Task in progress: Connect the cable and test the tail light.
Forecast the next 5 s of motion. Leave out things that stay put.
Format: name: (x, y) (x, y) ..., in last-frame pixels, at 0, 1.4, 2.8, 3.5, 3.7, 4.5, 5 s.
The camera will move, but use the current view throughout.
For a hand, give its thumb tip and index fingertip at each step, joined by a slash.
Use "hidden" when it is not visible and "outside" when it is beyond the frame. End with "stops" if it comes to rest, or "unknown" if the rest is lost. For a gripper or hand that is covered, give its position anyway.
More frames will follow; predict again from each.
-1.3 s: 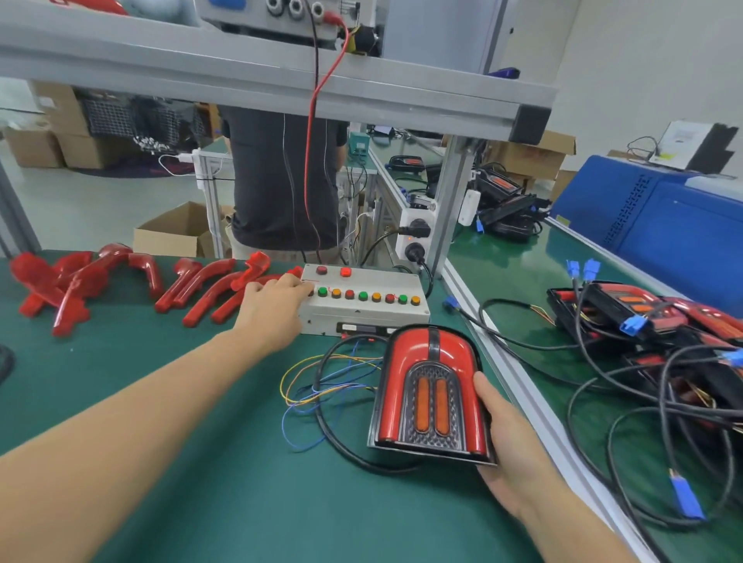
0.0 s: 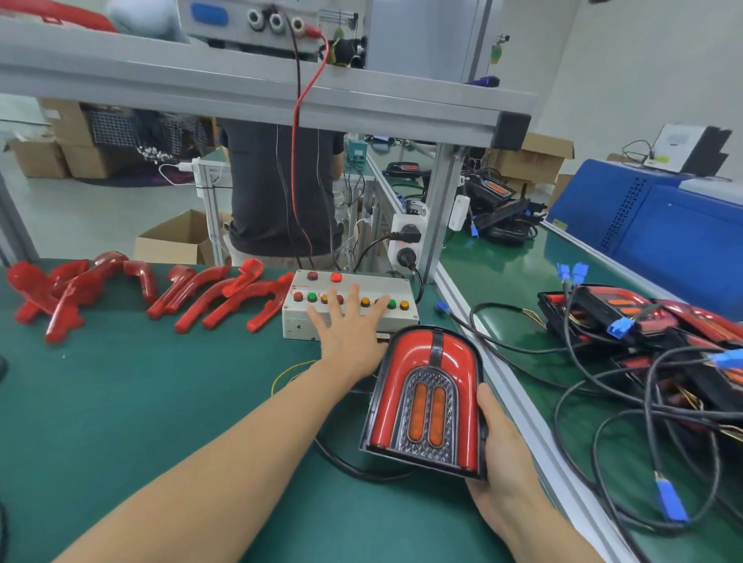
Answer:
red and black tail light with cable: (426, 403) (445, 391) (459, 404) (450, 395) (487, 400) (465, 394) (464, 386)
coloured test wires with white connector: (290, 374) (290, 374) (290, 374) (339, 361) (350, 368) (334, 405) (292, 383)
left hand: (388, 336)/(385, 291) (392, 344)/(391, 296) (343, 412)/(347, 383) (350, 363)/(353, 346) (367, 378)/(373, 365) (334, 390)/(354, 371) (381, 383)/(401, 374)
right hand: (475, 385)/(438, 384) (501, 375)/(462, 368) (494, 390)/(472, 401) (465, 342)/(469, 345) (358, 371)/(375, 368) (483, 391)/(515, 428) (487, 388)/(490, 370)

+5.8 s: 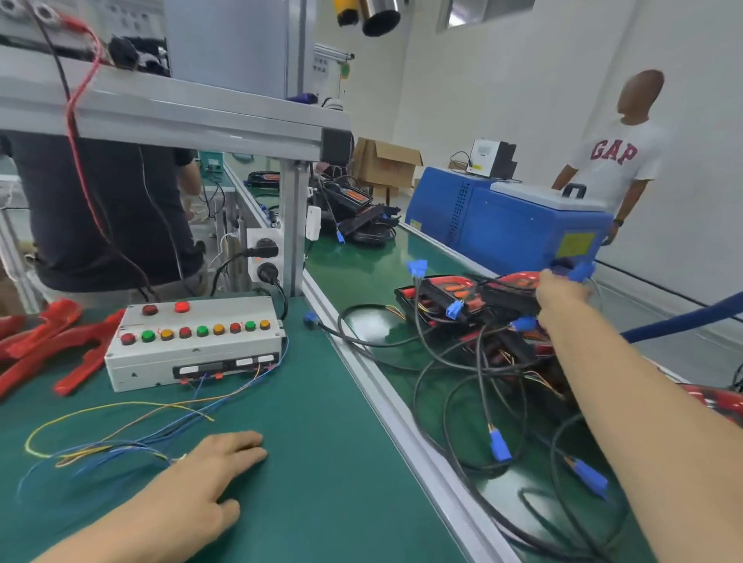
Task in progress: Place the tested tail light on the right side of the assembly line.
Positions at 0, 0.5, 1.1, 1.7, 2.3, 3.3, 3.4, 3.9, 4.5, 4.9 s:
black tail light assembly with cable: hidden outside outside outside outside (261, 432) (269, 434) (252, 450) (145, 516) (145, 516)
curved red housing piece: (41, 354) (41, 354) (41, 354) (41, 354) (41, 354) (41, 354) (41, 354) (41, 348) (92, 315) (254, 326)

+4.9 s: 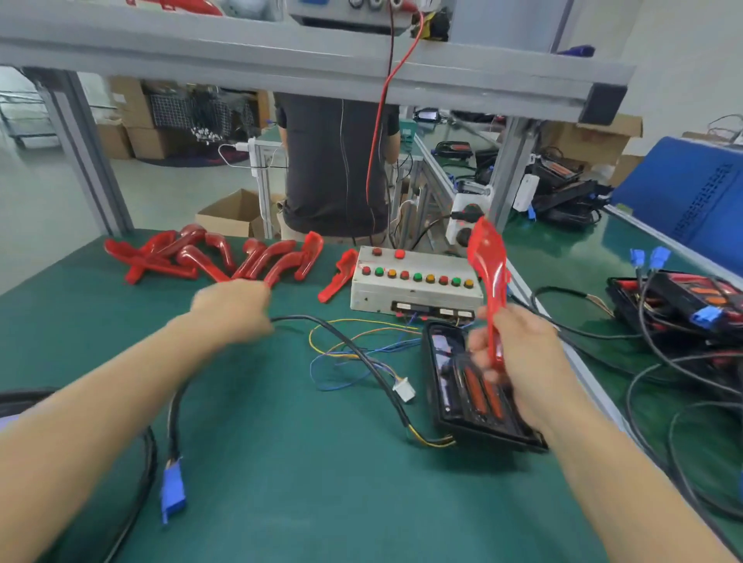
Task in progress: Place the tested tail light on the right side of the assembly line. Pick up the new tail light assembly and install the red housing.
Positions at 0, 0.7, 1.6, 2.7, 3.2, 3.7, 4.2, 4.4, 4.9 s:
black tail light assembly with cable: (474, 389) (487, 380) (476, 347) (470, 354) (468, 363) (477, 381) (484, 393) (483, 392) (490, 389)
curved red housing piece: (491, 279) (493, 314) (425, 341) (420, 347) (426, 358) (438, 372) (448, 383) (448, 379) (457, 373)
curved red housing piece: (202, 262) (202, 262) (202, 262) (202, 262) (202, 262) (220, 267) (237, 272) (330, 260) (502, 318)
left hand: (275, 327)/(267, 313) (456, 315)/(442, 339) (413, 290)/(445, 311) (435, 303)/(424, 295) (463, 305)/(466, 307) unknown
right hand: (491, 312)/(475, 316) (505, 350)/(491, 331) (430, 429)/(452, 377) (433, 429)/(426, 407) (502, 339)/(473, 342) unknown

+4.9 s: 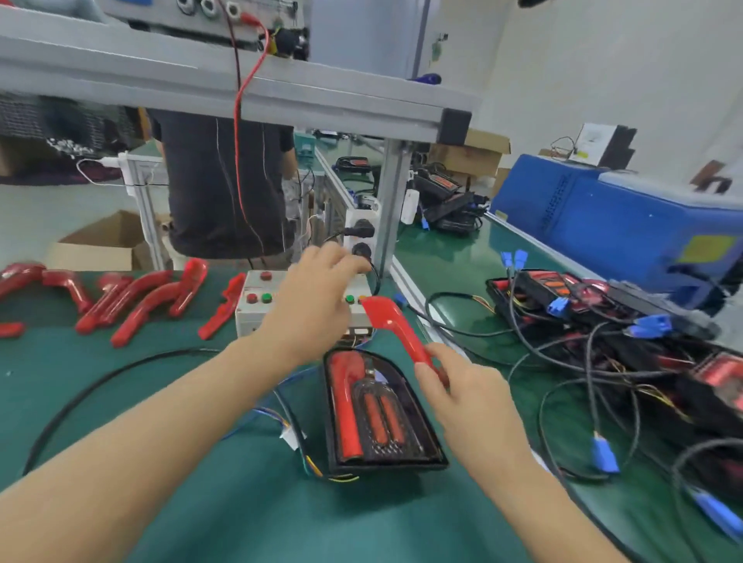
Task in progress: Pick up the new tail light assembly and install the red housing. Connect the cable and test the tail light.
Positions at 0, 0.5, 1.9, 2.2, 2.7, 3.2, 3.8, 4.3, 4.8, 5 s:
black tail light assembly with cable: (378, 412) (374, 415) (400, 364) (532, 290) (407, 379) (433, 375) stops
curved red housing piece: (345, 400) (340, 403) (360, 337) (496, 265) (374, 366) (386, 380) (386, 380) hidden hidden hidden
curved red housing piece: (401, 329) (400, 387) (440, 361) (552, 289) (439, 373) hidden hidden (441, 373) stops
coloured test wires with white connector: (273, 416) (273, 416) (273, 416) (273, 416) (273, 416) (273, 416) (263, 388) (254, 365) (263, 380) (264, 382)
left hand: (344, 299)/(365, 268) (335, 351)/(338, 356) (404, 280)/(406, 251) (168, 445)/(104, 404) (242, 516)/(277, 486) (279, 291)/(291, 278) (326, 428)/(347, 412) (283, 336)/(288, 317) (290, 354)/(300, 338) (295, 356)/(305, 340)
right hand: (415, 357)/(413, 357) (421, 408)/(422, 420) (444, 378)/(377, 346) (604, 275)/(526, 254) (434, 349)/(417, 355) (352, 322)/(348, 293) (417, 276)/(417, 251) (330, 339)/(317, 321) (321, 350)/(311, 342) (318, 350)/(313, 339)

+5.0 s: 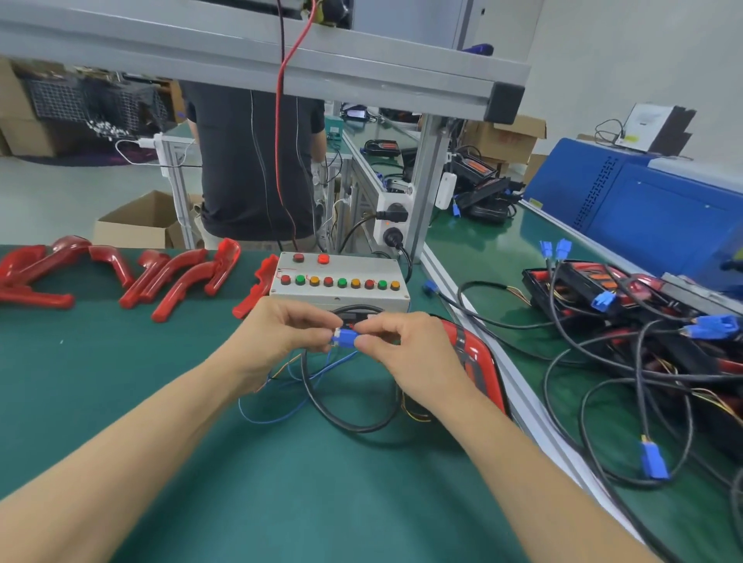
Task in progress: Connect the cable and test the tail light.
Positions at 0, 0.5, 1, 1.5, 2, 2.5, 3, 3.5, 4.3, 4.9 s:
black tail light assembly with cable: (474, 366) (456, 374) (448, 356) (447, 358) (449, 360) (457, 360) stops
curved red housing piece: hidden (420, 363) (418, 343) (414, 345) (414, 346) (422, 346) stops
curved red housing piece: (486, 368) (488, 365) (485, 354) (485, 355) (488, 356) (495, 356) (499, 356) stops
left hand: (329, 339)/(340, 323) (340, 372)/(363, 376) (341, 350)/(355, 350) (262, 308)/(283, 268) (271, 298)/(286, 268) (371, 313)/(387, 266) (379, 325)/(377, 271) (366, 323)/(380, 276) (374, 320)/(381, 271) (364, 301)/(380, 283)
right hand: (354, 335)/(348, 323) (465, 357)/(466, 380) (479, 345)/(459, 342) (497, 353)/(462, 341) (496, 356)/(464, 343) (501, 358)/(476, 342) (497, 354)/(469, 345) (501, 355)/(476, 341) (500, 355)/(469, 343) (499, 356)/(473, 347)

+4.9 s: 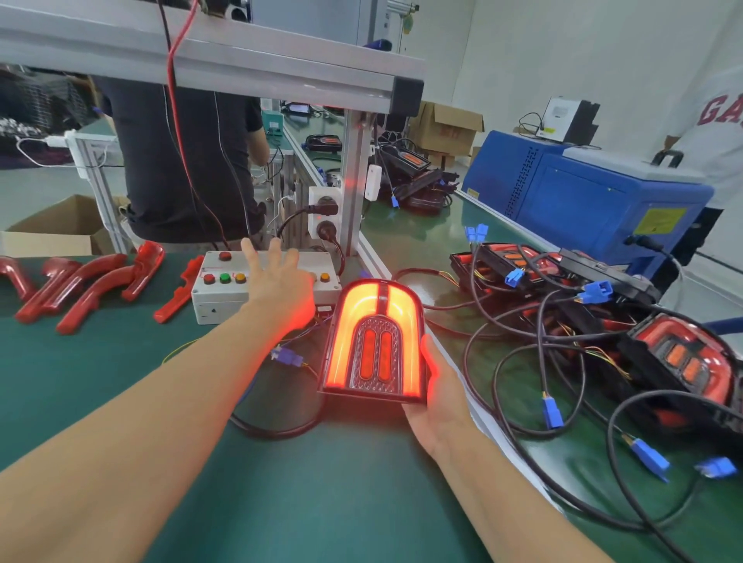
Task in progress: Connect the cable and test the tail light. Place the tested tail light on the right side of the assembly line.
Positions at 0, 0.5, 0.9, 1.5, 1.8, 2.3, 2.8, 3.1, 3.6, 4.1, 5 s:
black tail light assembly with cable: (375, 342) (380, 353) (359, 346) (359, 346) (391, 352) (385, 332) (430, 309) (405, 329) (558, 215) (695, 282) (663, 323)
curved red housing piece: (345, 332) (352, 342) (354, 342) (358, 341) (364, 342) (360, 312) (405, 293) (376, 322) (533, 191) (674, 250) hidden
curved red housing piece: (411, 337) (414, 346) (416, 348) (419, 350) (420, 351) (416, 334) (462, 308) (437, 322) (601, 218) (742, 278) hidden
coloured test wires with white connector: (180, 352) (180, 352) (186, 366) (204, 352) (297, 357) stops
left hand: (294, 295)/(311, 276) (282, 300)/(313, 274) (265, 368)/(279, 352) (219, 347)/(229, 336) (312, 332)/(300, 317) (364, 337)/(371, 339) (280, 362)/(266, 359) (295, 303)/(291, 307) (336, 327)/(340, 331) (338, 381)/(338, 351) (334, 378)/(338, 346)
right hand: (419, 334)/(395, 328) (416, 343)/(395, 345) (335, 331)/(343, 313) (367, 288)/(387, 323) (429, 327)/(450, 356) (401, 343)/(397, 343) (449, 316)/(438, 314) (431, 322)/(412, 332) (592, 216)/(571, 225) outside/(727, 298) (702, 289)/(703, 309)

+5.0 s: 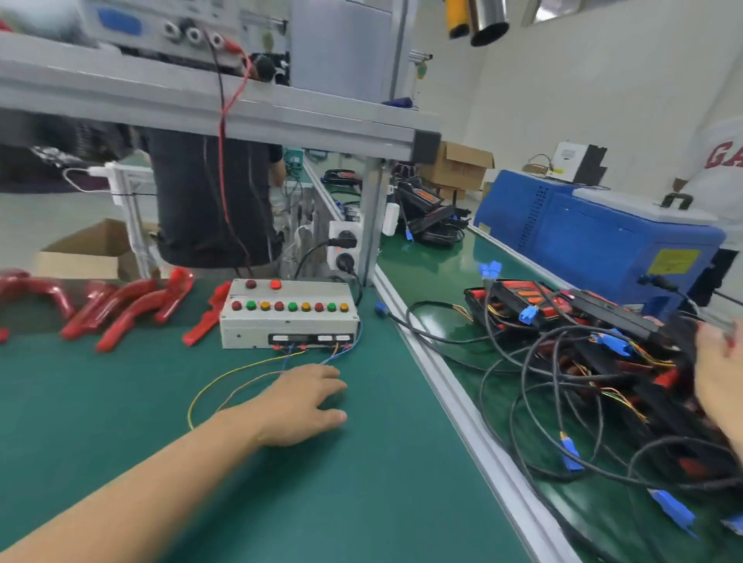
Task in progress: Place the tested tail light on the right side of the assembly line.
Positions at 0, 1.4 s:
left hand: (348, 408)/(352, 375) outside
right hand: (710, 334)/(713, 353) (272, 443)/(270, 403)

